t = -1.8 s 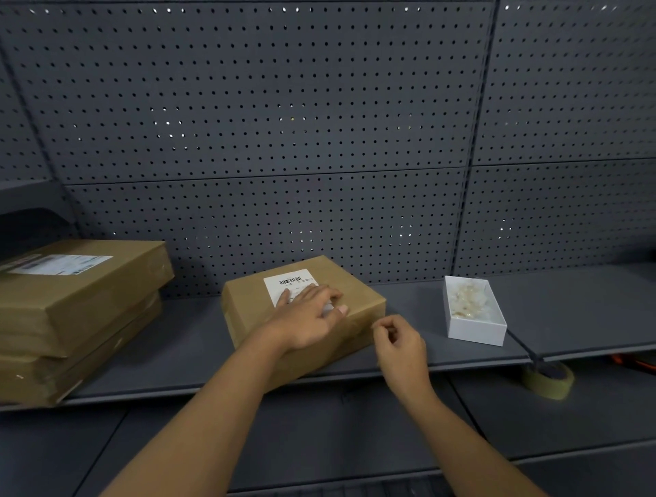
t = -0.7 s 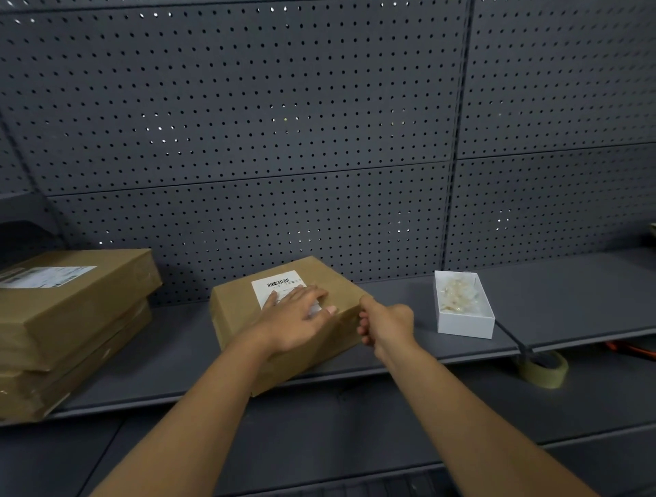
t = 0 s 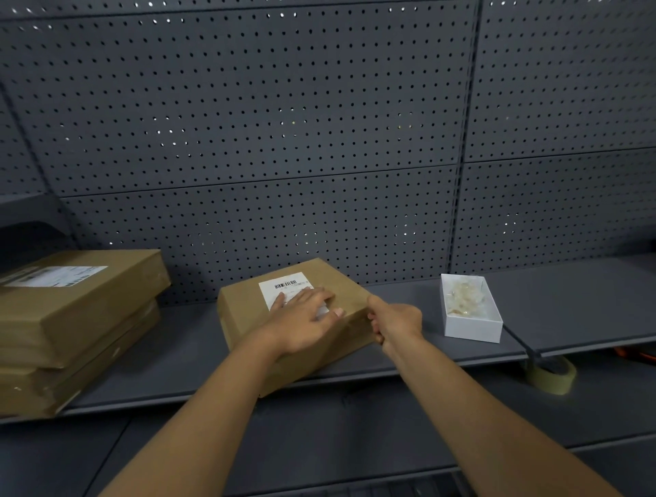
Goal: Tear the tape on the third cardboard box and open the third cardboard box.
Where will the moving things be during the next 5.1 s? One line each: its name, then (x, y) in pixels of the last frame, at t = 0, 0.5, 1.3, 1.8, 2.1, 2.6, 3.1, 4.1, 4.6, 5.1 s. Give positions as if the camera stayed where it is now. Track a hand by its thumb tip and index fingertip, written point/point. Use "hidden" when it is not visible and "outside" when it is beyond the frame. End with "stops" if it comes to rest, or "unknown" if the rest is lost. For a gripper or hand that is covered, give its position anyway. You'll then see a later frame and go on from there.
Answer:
brown cardboard box with shipping label: (295, 319) (296, 320) (297, 320) (300, 319) (301, 319) (299, 313) (299, 314) (290, 278) (295, 253) (350, 258)
strip of clear packing tape: hidden hidden hidden hidden hidden hidden hidden (344, 257) (327, 229) (310, 241)
left hand: (339, 307)/(334, 293) (339, 308)/(334, 293) (348, 327)/(338, 290) (344, 328)/(340, 290) (343, 328)/(339, 291) (357, 320)/(350, 289) (354, 325)/(351, 292) (328, 239)/(312, 237) (302, 205)/(287, 199) (287, 235)/(284, 223)
right hand: (366, 304)/(370, 314) (371, 312)/(375, 319) (368, 318)/(366, 326) (380, 325)/(393, 324) (385, 330)/(390, 318) (379, 318)/(375, 326) (379, 331)/(389, 333) (359, 254)/(348, 239) (325, 195)/(318, 225) (300, 240)/(296, 226)

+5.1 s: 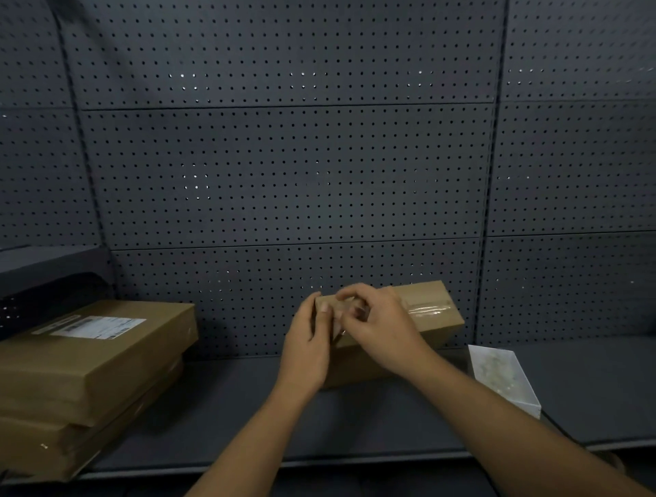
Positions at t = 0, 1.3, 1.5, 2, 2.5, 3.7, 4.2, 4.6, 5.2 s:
brown cardboard box with shipping label: (384, 330) (384, 344) (383, 343) (371, 338) (381, 350) (344, 376) (326, 389) (327, 385) (331, 385)
strip of clear packing tape: (348, 313) (385, 351) (391, 352) (424, 336) (432, 353) (436, 413) (427, 446) (445, 403) (401, 361)
left hand: (325, 304)/(321, 290) (372, 379)/(348, 309) (369, 377)/(352, 309) (355, 372)/(337, 309) (367, 381)/(372, 310) (356, 366)/(344, 363) (358, 379)/(359, 358) (362, 378)/(363, 359) (380, 346)/(390, 339)
right hand: (339, 310)/(336, 297) (365, 345)/(369, 323) (373, 344)/(375, 341) (445, 329)/(444, 333) (435, 329)/(432, 342) (421, 396)/(413, 397) (431, 410)/(432, 425) (453, 357)/(447, 357) (400, 334)/(395, 336)

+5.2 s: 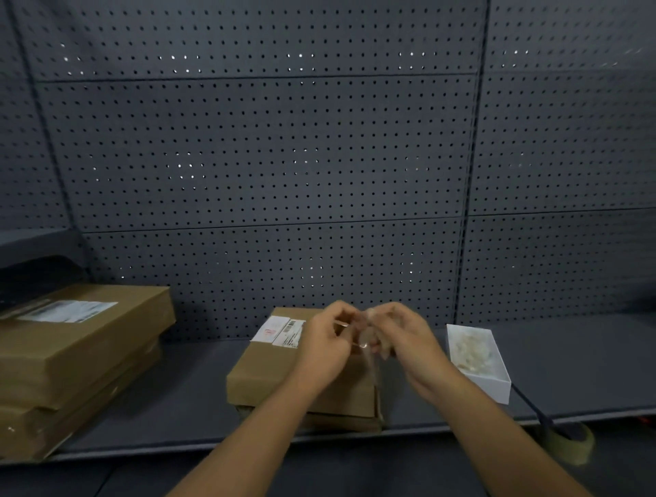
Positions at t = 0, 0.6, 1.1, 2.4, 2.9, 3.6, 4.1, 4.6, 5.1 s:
strip of clear packing tape: (367, 340) (353, 329) (360, 329) (460, 323) (466, 339) stops
left hand: (352, 326)/(362, 318) (344, 315)/(341, 313) (355, 321)/(361, 312) (366, 344)/(385, 337) (369, 343)/(386, 341) (339, 321)/(350, 313) (281, 346)/(271, 335) (262, 357)/(261, 342) (238, 410)/(248, 354)
right hand: (371, 313)/(366, 316) (356, 324)/(343, 310) (369, 324)/(367, 327) (472, 322)/(472, 337) (484, 340)/(482, 351) (401, 335)/(395, 342) (360, 365)/(363, 347) (362, 387)/(365, 349) (359, 410)/(364, 351)

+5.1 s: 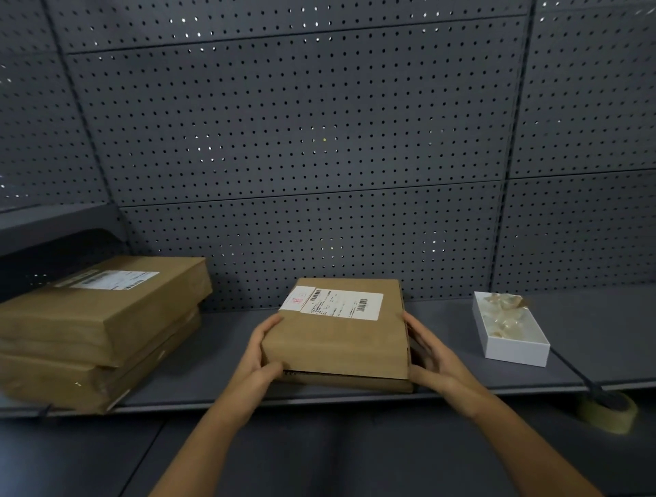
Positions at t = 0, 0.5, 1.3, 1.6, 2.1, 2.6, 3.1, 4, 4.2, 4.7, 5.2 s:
brown cardboard box with shipping label: (340, 331) (345, 331) (355, 331) (359, 332) (373, 332) (379, 338) (388, 337) (365, 333) (358, 326) (376, 324) (389, 329)
left hand: (280, 371)/(286, 319) (308, 361)/(283, 328) (305, 363)/(297, 313) (294, 361)/(294, 310) (323, 365)/(328, 319) (360, 376)/(356, 331) (352, 342)/(360, 319) (318, 319)/(291, 314) (308, 322)/(285, 313) (292, 306)/(310, 312) (325, 323)/(332, 317)
right hand: (399, 373)/(401, 317) (389, 361)/(408, 305) (414, 360)/(419, 307) (424, 350)/(417, 310) (448, 334)/(458, 318) (407, 371)/(384, 325) (386, 368)/(356, 335) (414, 333)/(409, 318) (404, 322)/(397, 315) (320, 345)/(348, 327) (321, 353)/(357, 318)

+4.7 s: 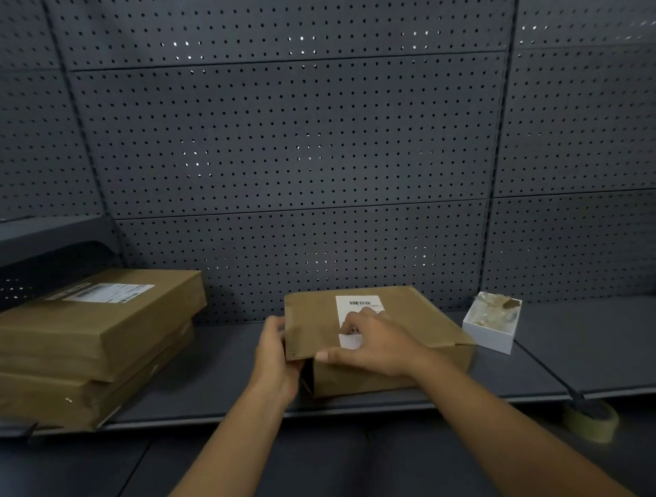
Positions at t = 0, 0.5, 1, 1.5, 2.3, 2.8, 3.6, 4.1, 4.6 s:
brown cardboard box with shipping label: (371, 336) (384, 341) (386, 340) (388, 343) (390, 344) (400, 377) (394, 383) (387, 384) (391, 387)
left hand: (289, 319)/(307, 324) (322, 336)/(328, 330) (298, 349)/(317, 340) (327, 348)/(331, 341) (322, 351)/(310, 324) (326, 357)/(313, 321) (328, 346)/(312, 332) (331, 346)/(316, 332) (329, 348)/(312, 336)
right hand: (319, 357)/(344, 340) (318, 365)/(352, 330) (329, 367)/(361, 344) (339, 354)/(366, 345) (346, 346)/(355, 329) (351, 378)/(369, 359) (406, 346)/(408, 352) (420, 352)/(427, 346) (447, 349)/(460, 356)

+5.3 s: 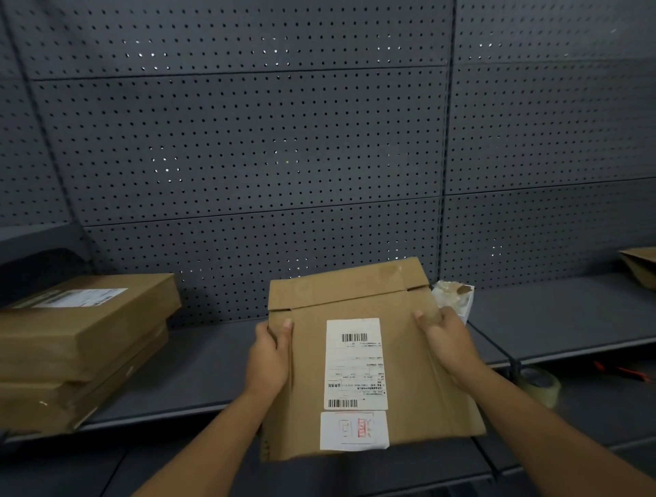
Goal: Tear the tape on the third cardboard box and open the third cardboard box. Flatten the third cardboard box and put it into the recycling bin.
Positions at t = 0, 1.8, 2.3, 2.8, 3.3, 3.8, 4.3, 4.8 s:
brown cardboard box with shipping label: (364, 361) outside outside outside outside outside outside outside
left hand: (288, 319)/(280, 329) outside outside outside outside outside outside outside
right hand: (420, 309)/(426, 319) outside outside outside outside outside outside outside

